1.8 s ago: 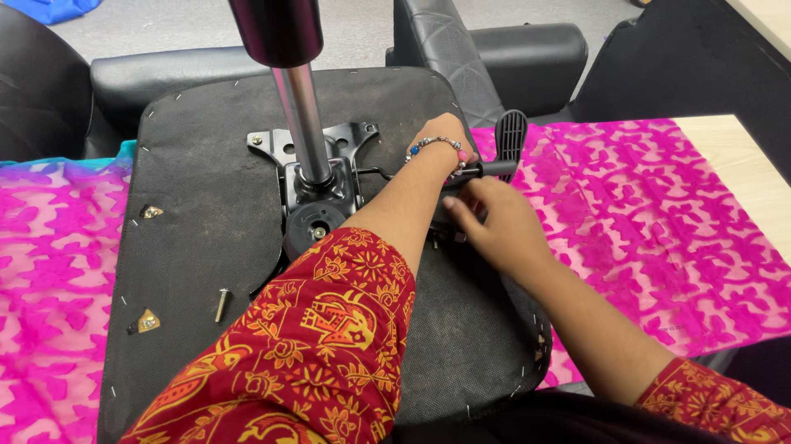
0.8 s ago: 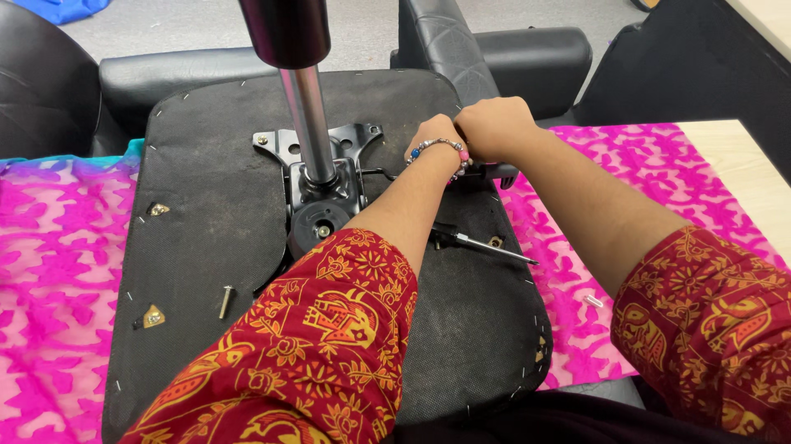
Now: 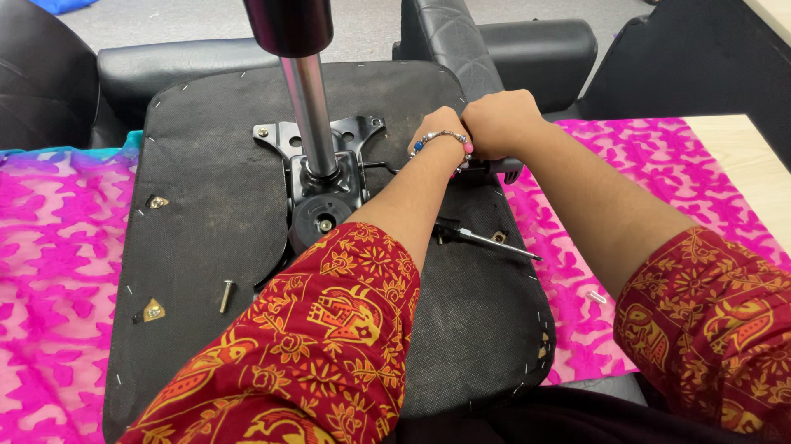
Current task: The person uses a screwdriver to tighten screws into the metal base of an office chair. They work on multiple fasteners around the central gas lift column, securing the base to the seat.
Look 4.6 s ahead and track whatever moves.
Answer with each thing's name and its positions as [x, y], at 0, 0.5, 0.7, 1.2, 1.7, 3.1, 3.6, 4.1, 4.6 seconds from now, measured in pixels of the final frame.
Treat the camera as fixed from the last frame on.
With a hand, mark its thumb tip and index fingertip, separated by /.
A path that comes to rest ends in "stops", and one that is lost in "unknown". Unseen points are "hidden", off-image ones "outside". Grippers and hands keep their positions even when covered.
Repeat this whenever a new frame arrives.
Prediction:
left hand: [460, 141]/[455, 136] [465, 138]/[457, 134] [465, 138]/[455, 134] [464, 137]/[454, 134] [463, 142]/[452, 134] [461, 151]/[452, 140] [467, 152]/[454, 141] [469, 152]/[454, 142] [468, 158]/[453, 145]
right hand: [481, 150]/[481, 140] [478, 155]/[472, 136] [472, 149]/[470, 135] [477, 153]/[468, 135] [478, 154]/[473, 141] [471, 160]/[464, 138] stops

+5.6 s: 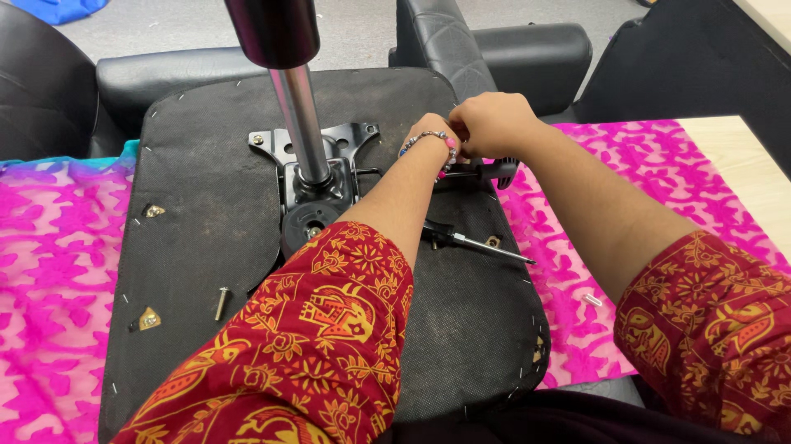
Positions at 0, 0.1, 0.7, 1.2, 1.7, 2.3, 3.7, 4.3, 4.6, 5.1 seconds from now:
black-handled screwdriver: [459, 237] [459, 237] [459, 237] [451, 252] [469, 238] [388, 206] [493, 195] [476, 179] [466, 170] [440, 169]
silver bolt: hidden hidden [453, 128] [445, 194] [242, 241] [256, 258] hidden hidden hidden [397, 248]
left hand: [463, 157]/[454, 144] [465, 155]/[456, 141] [462, 143]/[446, 145] [464, 224]/[439, 225] [249, 282]/[229, 232] [230, 281]/[231, 262] [378, 299]/[383, 279] [385, 261]/[392, 248] [397, 264]/[390, 250] [381, 327]/[341, 266]
right hand: [462, 158]/[461, 138] [460, 152]/[460, 135] [495, 184]/[514, 160] [461, 265]/[464, 251] [479, 269]/[483, 270] [399, 238]/[378, 249] [439, 227]/[431, 225] [419, 218]/[413, 215] [411, 207]/[406, 204] [372, 230]/[371, 218]

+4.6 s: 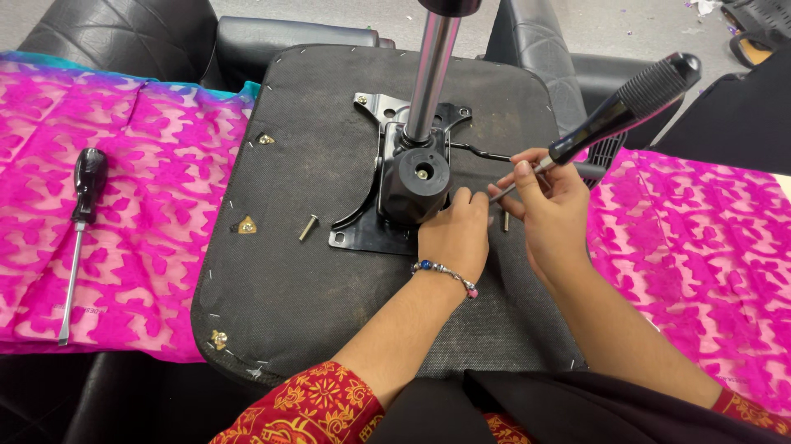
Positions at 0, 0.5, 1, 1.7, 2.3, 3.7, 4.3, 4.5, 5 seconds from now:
black-handled screwdriver: [581, 137] [570, 124] [471, 74] [351, 8] [386, 8] outside outside outside outside
left hand: [483, 221]/[479, 208] [481, 254]/[457, 196] [424, 201]/[424, 186] [354, 103]/[346, 88] [367, 87]/[363, 82] [363, 92]/[363, 80] stops
right hand: [521, 163]/[515, 161] [495, 167]/[492, 159] [425, 157]/[422, 139] [325, 25]/[343, 28] [370, 26]/[389, 4] outside outside outside outside/[370, 0]

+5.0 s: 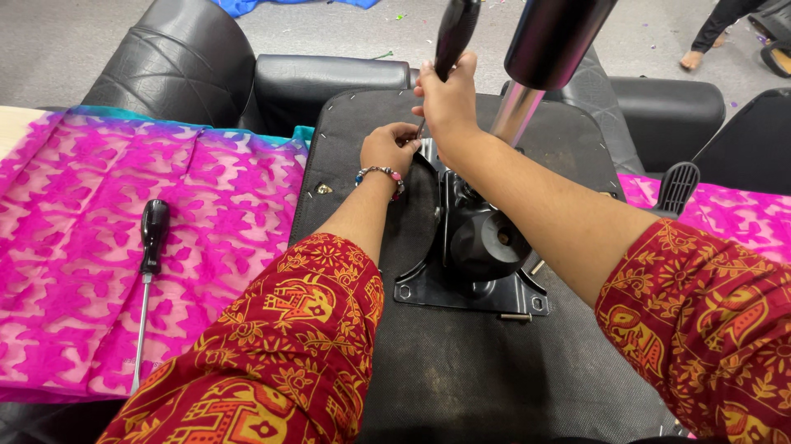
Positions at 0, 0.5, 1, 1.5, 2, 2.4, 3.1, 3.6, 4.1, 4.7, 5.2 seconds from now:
black-handled screwdriver: [446, 57] [437, 52] [425, 51] [428, 52] [439, 56] [422, 53] [423, 52] [436, 54] [438, 54] [449, 59] [436, 54]
left hand: [418, 142]/[416, 129] [418, 139]/[417, 127] [418, 140]/[417, 130] [417, 141]/[417, 129] [417, 140]/[416, 129] [416, 141]/[416, 125] [416, 140]/[414, 123] [421, 107]/[423, 98] [424, 108]/[423, 100] [425, 110]/[417, 112] [422, 140]/[412, 132]
right hand: [425, 63]/[436, 62] [423, 64]/[425, 57] [411, 62]/[418, 64] [413, 64]/[426, 66] [419, 58]/[433, 61] [409, 67]/[411, 69] [413, 67]/[421, 65] [421, 66]/[427, 65] [427, 64]/[432, 61] [424, 59]/[436, 64] [421, 64]/[428, 59]

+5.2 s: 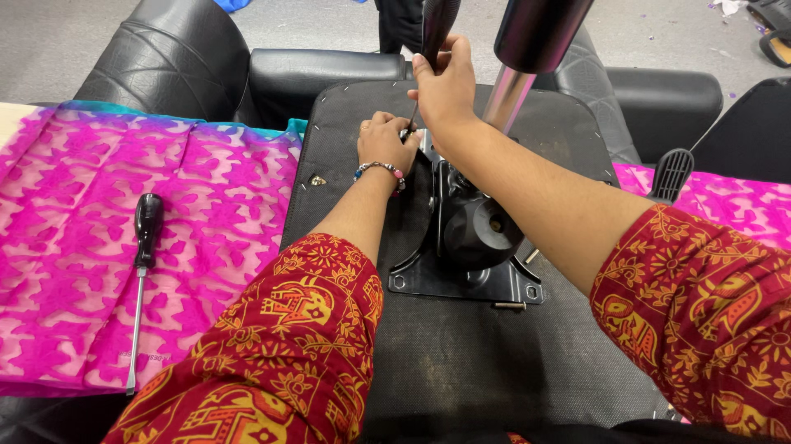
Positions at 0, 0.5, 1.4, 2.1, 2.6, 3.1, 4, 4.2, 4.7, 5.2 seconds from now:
black-handled screwdriver: [433, 47] [442, 54] [420, 43] [438, 35] [427, 37] [448, 48] [465, 56] stops
right hand: [417, 57]/[425, 51] [417, 45]/[421, 55] [404, 45]/[407, 66] [439, 43]/[421, 55] [429, 43]/[412, 56] [426, 50]/[428, 60] [441, 60]/[459, 52] [441, 63]/[461, 48] [435, 56]/[447, 57] [434, 59]/[448, 47]

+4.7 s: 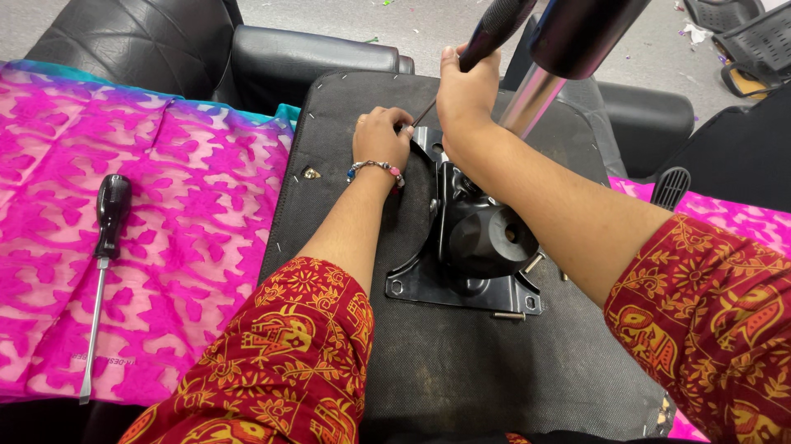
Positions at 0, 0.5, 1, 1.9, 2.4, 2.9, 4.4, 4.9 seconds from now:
black-handled screwdriver: [476, 52] [474, 50] [476, 50] [471, 67] [438, 84] [432, 150] [444, 152] [445, 157]
left hand: [409, 130]/[409, 123] [408, 130]/[407, 127] [404, 125]/[408, 124] [396, 124]/[405, 125] [390, 131]/[407, 124] [403, 124]/[406, 118] [415, 127]/[402, 129] [425, 130]/[412, 125]
right hand: [447, 52]/[459, 54] [446, 56]/[461, 44] [453, 47]/[471, 41] [454, 57]/[454, 68] [409, 97]/[410, 92] [427, 171]/[399, 138] [416, 175]/[399, 165] [421, 175]/[400, 165]

